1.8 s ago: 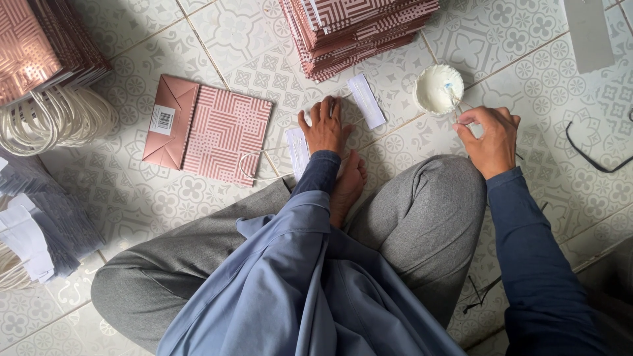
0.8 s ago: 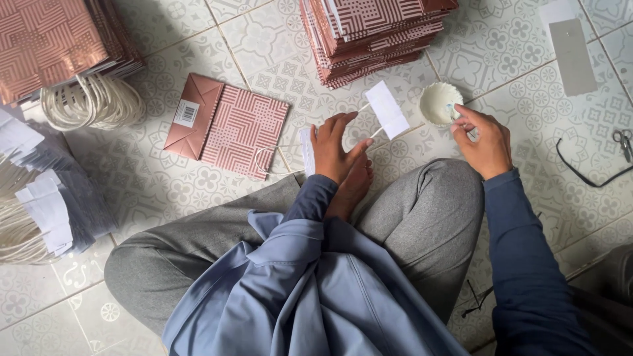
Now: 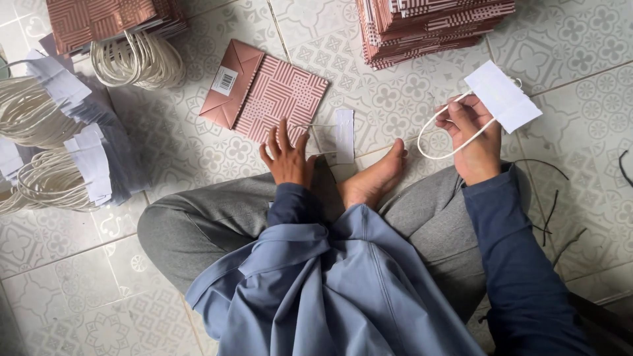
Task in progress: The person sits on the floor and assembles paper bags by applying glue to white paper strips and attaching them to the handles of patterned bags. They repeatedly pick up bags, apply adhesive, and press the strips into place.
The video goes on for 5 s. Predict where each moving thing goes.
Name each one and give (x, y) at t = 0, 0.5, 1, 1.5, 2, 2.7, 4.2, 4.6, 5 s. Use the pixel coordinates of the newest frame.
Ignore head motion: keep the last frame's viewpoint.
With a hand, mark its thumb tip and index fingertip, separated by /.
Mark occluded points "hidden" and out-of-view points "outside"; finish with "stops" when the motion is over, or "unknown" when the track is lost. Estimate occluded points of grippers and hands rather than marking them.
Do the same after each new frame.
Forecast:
white cord handle with paper strip: (477, 111) (488, 104) (351, 131) (324, 115) (313, 136) (313, 135) (319, 140) stops
white cord handle with paper strip: (328, 137) (398, 97) (405, 93) stops
left hand: (313, 160)/(307, 137) (368, 128)/(374, 120) (299, 130)/(281, 100) (284, 114)/(276, 100) (293, 118)/(285, 106) (298, 121)/(285, 105) (311, 110)/(321, 90) (313, 101)/(318, 85) (324, 96)/(317, 71)
right hand: (452, 104)/(452, 102) (462, 105)/(461, 101) (360, 128)/(356, 118) (336, 104)/(334, 100) (321, 114)/(318, 117) (323, 115)/(317, 115) (326, 117)/(320, 116) (324, 115)/(321, 115) (327, 115)/(325, 107)

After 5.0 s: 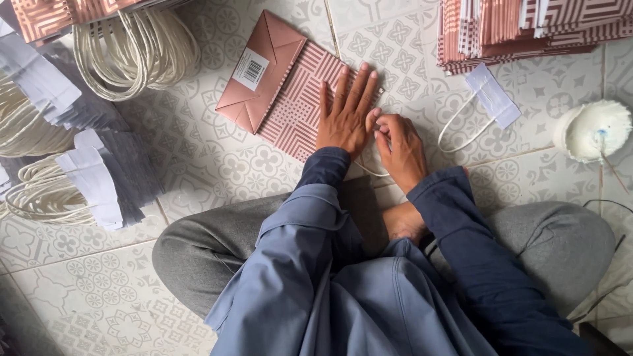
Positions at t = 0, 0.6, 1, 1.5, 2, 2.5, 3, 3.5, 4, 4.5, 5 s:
rose-gold patterned paper bag: (299, 87) (297, 87) (300, 89) (300, 102) (304, 114) (308, 101) (304, 93) (303, 91) stops
white cord handle with paper strip: (368, 164) (374, 167) (374, 167) (387, 165) (395, 160) (389, 151) (369, 131) (362, 131) (366, 134) (369, 135) (373, 137)
white cord handle with paper strip: (480, 109) (480, 109) (480, 109) (480, 109) (480, 109) (499, 97) (468, 151) (382, 133) (377, 140) stops
left hand: (379, 110)/(374, 75) (379, 108)/(378, 73) (375, 106)/(373, 72) (306, 106)/(324, 93) (304, 155)/(264, 138) (362, 148)/(360, 143) (335, 143)/(334, 109) (330, 142)/(337, 109) (334, 145)/(341, 112) (337, 142)/(342, 112) (339, 141)/(344, 111)
right hand: (380, 133)/(379, 125) (385, 103)/(388, 76) (384, 103)/(392, 67) (388, 82)/(391, 33) (342, 190)/(336, 167) (476, 132)/(483, 116) (491, 157)/(493, 149) (401, 132)/(400, 122) (394, 129)/(388, 124) stops

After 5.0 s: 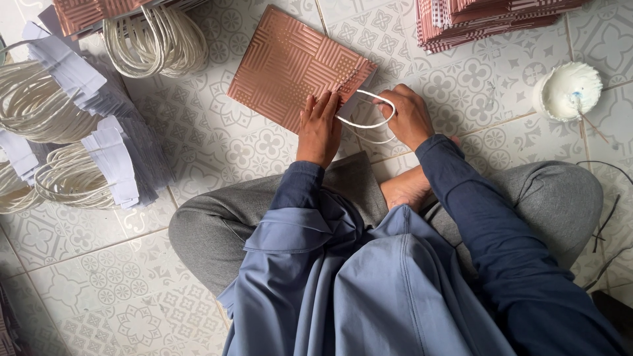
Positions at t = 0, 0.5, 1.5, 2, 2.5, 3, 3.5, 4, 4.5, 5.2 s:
white cord handle with paper strip: (364, 109) (378, 117) (378, 117) (378, 117) (378, 117) (378, 117) (378, 117) (378, 117) (374, 128) (369, 140)
white cord handle with paper strip: (369, 121) (373, 123) (376, 122) (376, 123) (376, 122) (372, 124) (373, 130) (369, 144) stops
left hand: (334, 120)/(337, 92) (343, 132)/(333, 93) (356, 69)/(348, 43) (356, 70)/(350, 43) (363, 74)/(351, 46) (361, 74)/(352, 44) (368, 77)/(352, 45) (366, 81)/(355, 49) (339, 81)/(329, 52) (319, 143)/(293, 131)
right hand: (381, 104)/(375, 100) (380, 105)/(377, 104) (385, 102)/(377, 99) (385, 104)/(377, 99) (383, 111)/(378, 96) (388, 136)/(383, 124) (374, 160)/(375, 162) (372, 49)/(375, 29) (307, 66)/(312, 37) (360, 65)/(359, 55)

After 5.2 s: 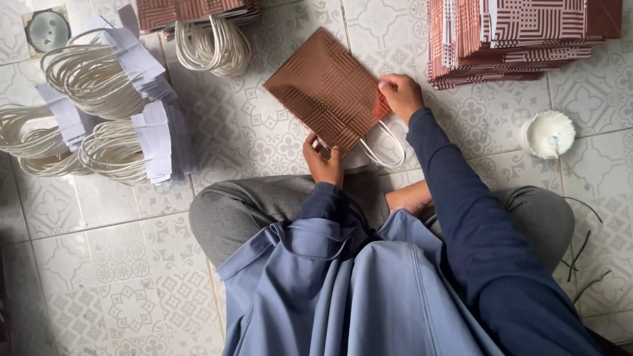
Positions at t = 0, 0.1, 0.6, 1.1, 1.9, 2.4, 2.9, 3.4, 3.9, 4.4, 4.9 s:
rose-gold patterned paper bag: (325, 92) (329, 87) outside outside outside stops
white cord handle with paper strip: (382, 144) (384, 143) (319, 66) hidden hidden hidden hidden hidden hidden hidden hidden
white cord handle with paper strip: (380, 148) (381, 147) (328, 71) hidden hidden hidden hidden hidden hidden hidden hidden
rose-gold patterned paper bag: (549, 20) (549, 20) (549, 20) (549, 20) (549, 20) (549, 20) (549, 20) outside outside outside (340, 84)
left hand: (335, 145)/(314, 131) (333, 146)/(314, 128) (256, 47)/(220, 18) unknown
right hand: (378, 84)/(378, 76) (383, 84)/(381, 78) outside (327, 18)/outside (365, 133)/(367, 106) (450, 136)/(455, 131) (600, 70)/(618, 57) (612, 18)/(626, 2) outside (578, 0)/outside (377, 59)/(372, 36)

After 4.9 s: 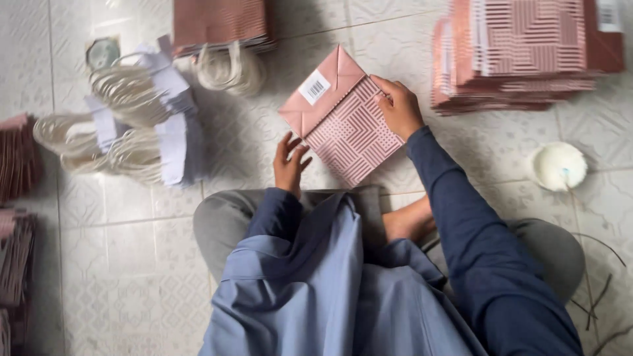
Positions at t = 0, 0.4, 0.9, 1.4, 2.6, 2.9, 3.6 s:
rose-gold patterned paper bag: (344, 117) (328, 125) (339, 117) stops
small bunch of white cord handles with paper strips: hidden hidden (155, 157) (157, 152) (142, 155) (144, 157) (196, 134)
left hand: (304, 145)/(290, 131) (311, 155)/(299, 150) (132, 161)/(94, 158) (121, 162)/(114, 162) (90, 160)/(88, 155) (101, 163)/(97, 161) (167, 147)/(158, 138)
right hand: (378, 96)/(374, 75) (343, 100)/(332, 87) (204, 159)/(203, 139) (180, 164)/(182, 142) (173, 161)/(174, 138) (178, 162)/(173, 140) (229, 125)/(226, 117)

